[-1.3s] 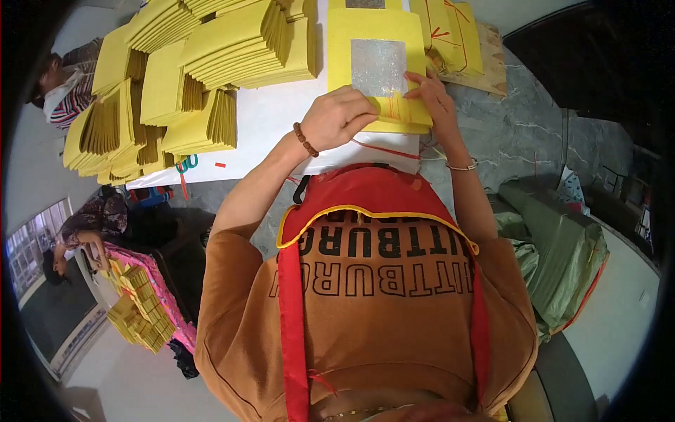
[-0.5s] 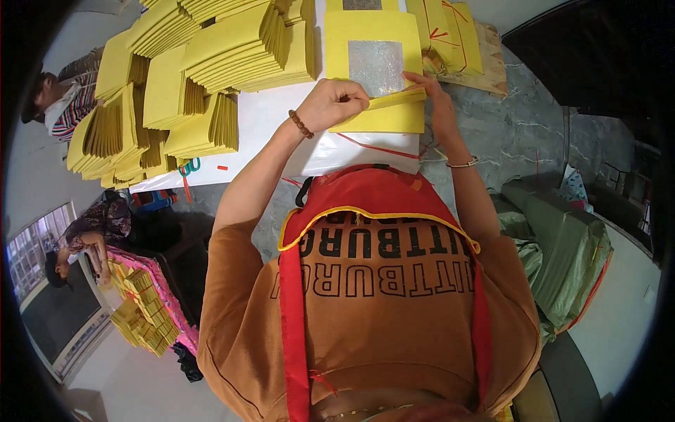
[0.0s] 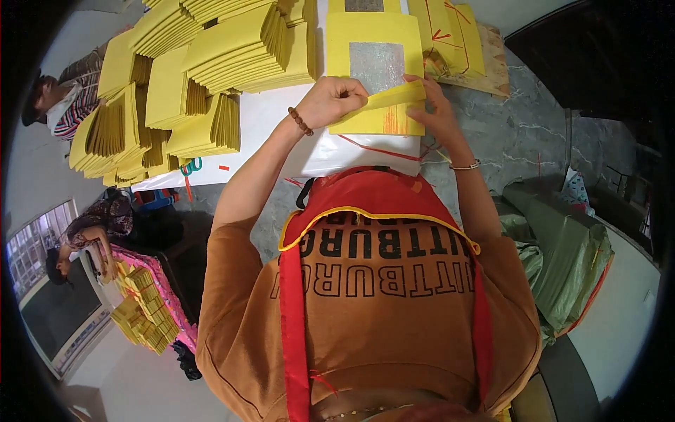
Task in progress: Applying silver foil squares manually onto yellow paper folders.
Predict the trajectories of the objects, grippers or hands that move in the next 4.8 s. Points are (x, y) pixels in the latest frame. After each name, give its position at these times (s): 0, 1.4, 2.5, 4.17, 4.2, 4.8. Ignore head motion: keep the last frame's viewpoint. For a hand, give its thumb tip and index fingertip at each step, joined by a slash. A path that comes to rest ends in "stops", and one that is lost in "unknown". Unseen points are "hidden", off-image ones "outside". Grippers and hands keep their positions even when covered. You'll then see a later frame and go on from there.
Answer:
yellow foil paper sheets: (377, 65) (375, 73) (375, 74) (275, 134) stops
left hand: (362, 101)/(362, 107) (336, 73)/(324, 87) (388, 100)/(386, 63) (285, 152)/(281, 125) (286, 153)/(282, 126) (305, 136)/(301, 123)
right hand: (415, 96)/(406, 89) (408, 96)/(409, 78) (407, 94)/(415, 75) (445, 90)/(440, 69) (443, 90)/(438, 70) (413, 108)/(412, 97)

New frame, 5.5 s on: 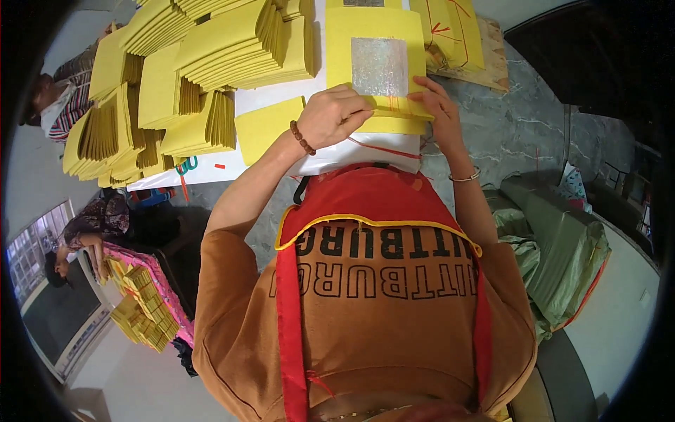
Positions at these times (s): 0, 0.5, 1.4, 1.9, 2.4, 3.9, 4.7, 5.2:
yellow foil paper sheets: (379, 66) (378, 66) (379, 63) (375, 84) (375, 69) (375, 67) (269, 127) (268, 134)
left hand: (367, 115)/(364, 111) (363, 109)/(361, 110) (350, 111)/(360, 86) (335, 117)/(348, 104) (338, 74)/(330, 84) (386, 98)/(385, 60) (272, 140)/(271, 114) (281, 150)/(282, 125)
right hand: (424, 96)/(410, 96) (431, 91)/(411, 95) (417, 104)/(414, 92) (408, 131)/(403, 117) (410, 88)/(414, 68) (399, 126)/(406, 98) (416, 107)/(432, 76) (412, 109)/(412, 88)

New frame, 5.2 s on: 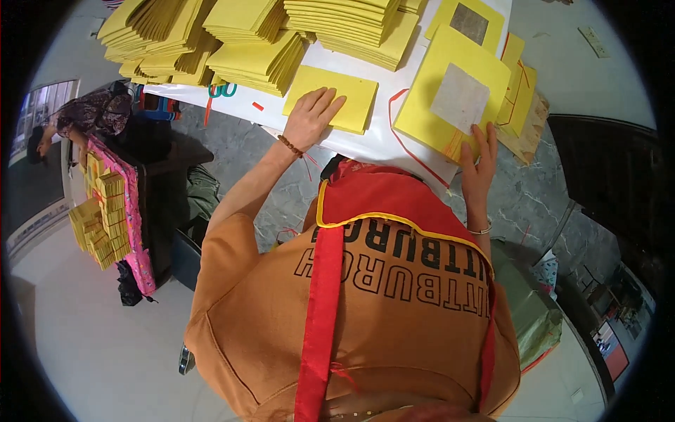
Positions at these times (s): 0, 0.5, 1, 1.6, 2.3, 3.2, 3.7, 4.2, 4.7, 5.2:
yellow foil paper sheets: (458, 97) (458, 97) (458, 97) (462, 93) (461, 91) (461, 95) (449, 125) (459, 103) stops
left hand: (325, 120)/(342, 97) (343, 129)/(341, 98) (429, 145)/(443, 127) (440, 122)/(442, 118) (438, 115)/(436, 113) (411, 137)/(436, 111) (400, 129)/(424, 128) (425, 84)/(402, 89) (421, 82)/(410, 85) (454, 125)/(467, 95)
right hand: (466, 144)/(474, 127) (471, 143)/(476, 130) (465, 142)/(470, 130) (487, 138)/(468, 130) (490, 136)/(477, 123) (465, 142)/(469, 133) (458, 164)/(458, 147) (475, 134)/(493, 117) (471, 128)/(475, 117) (475, 123)/(480, 113)

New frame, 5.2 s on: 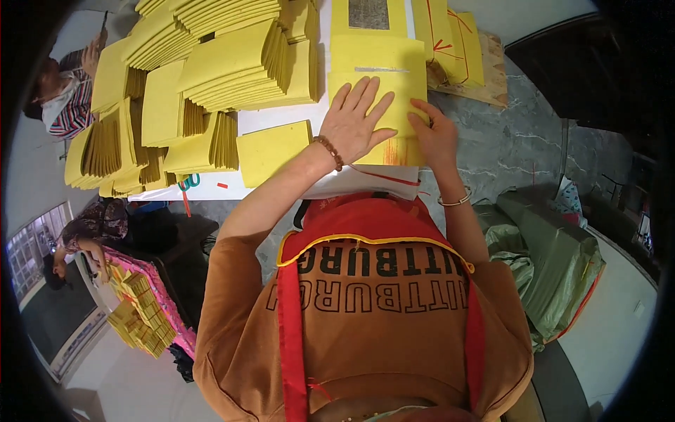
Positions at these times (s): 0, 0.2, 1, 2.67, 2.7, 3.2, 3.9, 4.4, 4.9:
yellow foil paper sheets: (377, 105) (374, 107) (381, 105) (273, 153) stops
yellow foil paper sheets: hidden hidden hidden (382, 94) (382, 94) (380, 94) (379, 92) (380, 90) (379, 124)
left hand: (390, 129)/(389, 93) (388, 133)/(388, 94) (388, 138)/(397, 104) (309, 174)/(290, 142) (309, 172)/(291, 140) (373, 158)/(376, 142) (369, 140)/(365, 139) (351, 150)/(364, 115) (341, 160)/(356, 148)
right hand: (412, 113)/(415, 99) (413, 129)/(424, 109) (401, 153)/(405, 125) (417, 135)/(415, 124) (416, 136)/(415, 124) (416, 134)/(411, 125) (425, 127)/(415, 122) (413, 131)/(414, 120) (411, 156)/(404, 142)

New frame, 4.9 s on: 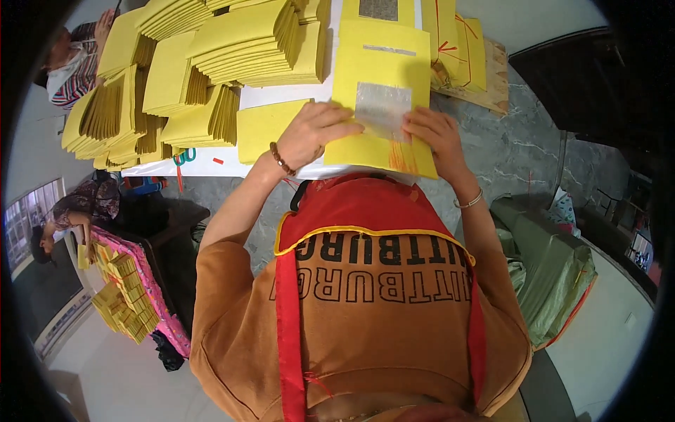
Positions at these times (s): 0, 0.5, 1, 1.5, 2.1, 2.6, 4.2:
yellow foil paper sheets: (382, 108) (383, 88) (380, 90) (378, 92) (379, 92) (374, 85) (270, 128)
yellow foil paper sheets: hidden hidden hidden hidden hidden (383, 42) (386, 76)
left hand: (342, 138)/(357, 127) (344, 84)/(331, 96) (345, 82)/(332, 94) (392, 111)/(394, 79) (388, 120)/(397, 85) (361, 104)/(375, 77) (368, 139)/(373, 124)
right hand: (411, 140)/(406, 126) (413, 105)/(420, 89) (410, 104)/(420, 84) (410, 106)/(416, 89) (388, 143)/(397, 112) (449, 109)/(447, 93) (416, 113)/(414, 105)

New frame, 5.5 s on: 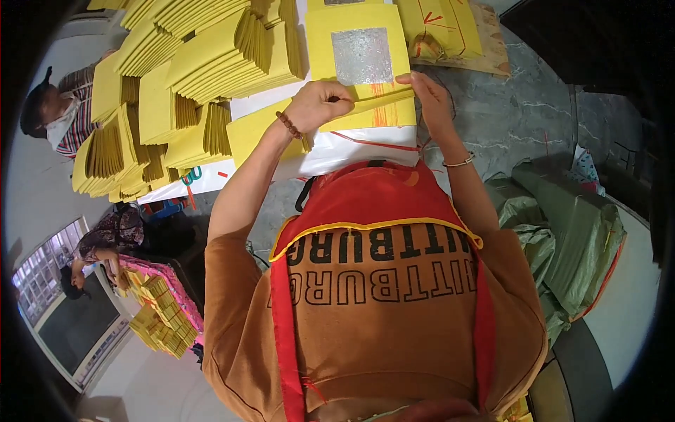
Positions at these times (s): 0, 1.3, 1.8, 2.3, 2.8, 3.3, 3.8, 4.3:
yellow foil paper sheets: (361, 57) (367, 79) (359, 75) (357, 74) (357, 74) (365, 69) (334, 95) (262, 133)
left hand: (348, 108)/(347, 108) (325, 95)/(320, 99) (322, 82)/(320, 83) (375, 90)/(364, 54) (373, 101)/(371, 64) (372, 100)/(376, 80) (332, 116)/(342, 94) (265, 151)/(269, 126)
right hand: (411, 79)/(399, 82) (401, 109)/(400, 94) (395, 84)/(398, 71) (395, 80)/(398, 68) (375, 132)/(383, 93) (387, 121)/(386, 86) (448, 72)/(450, 51) (407, 83)/(407, 61)

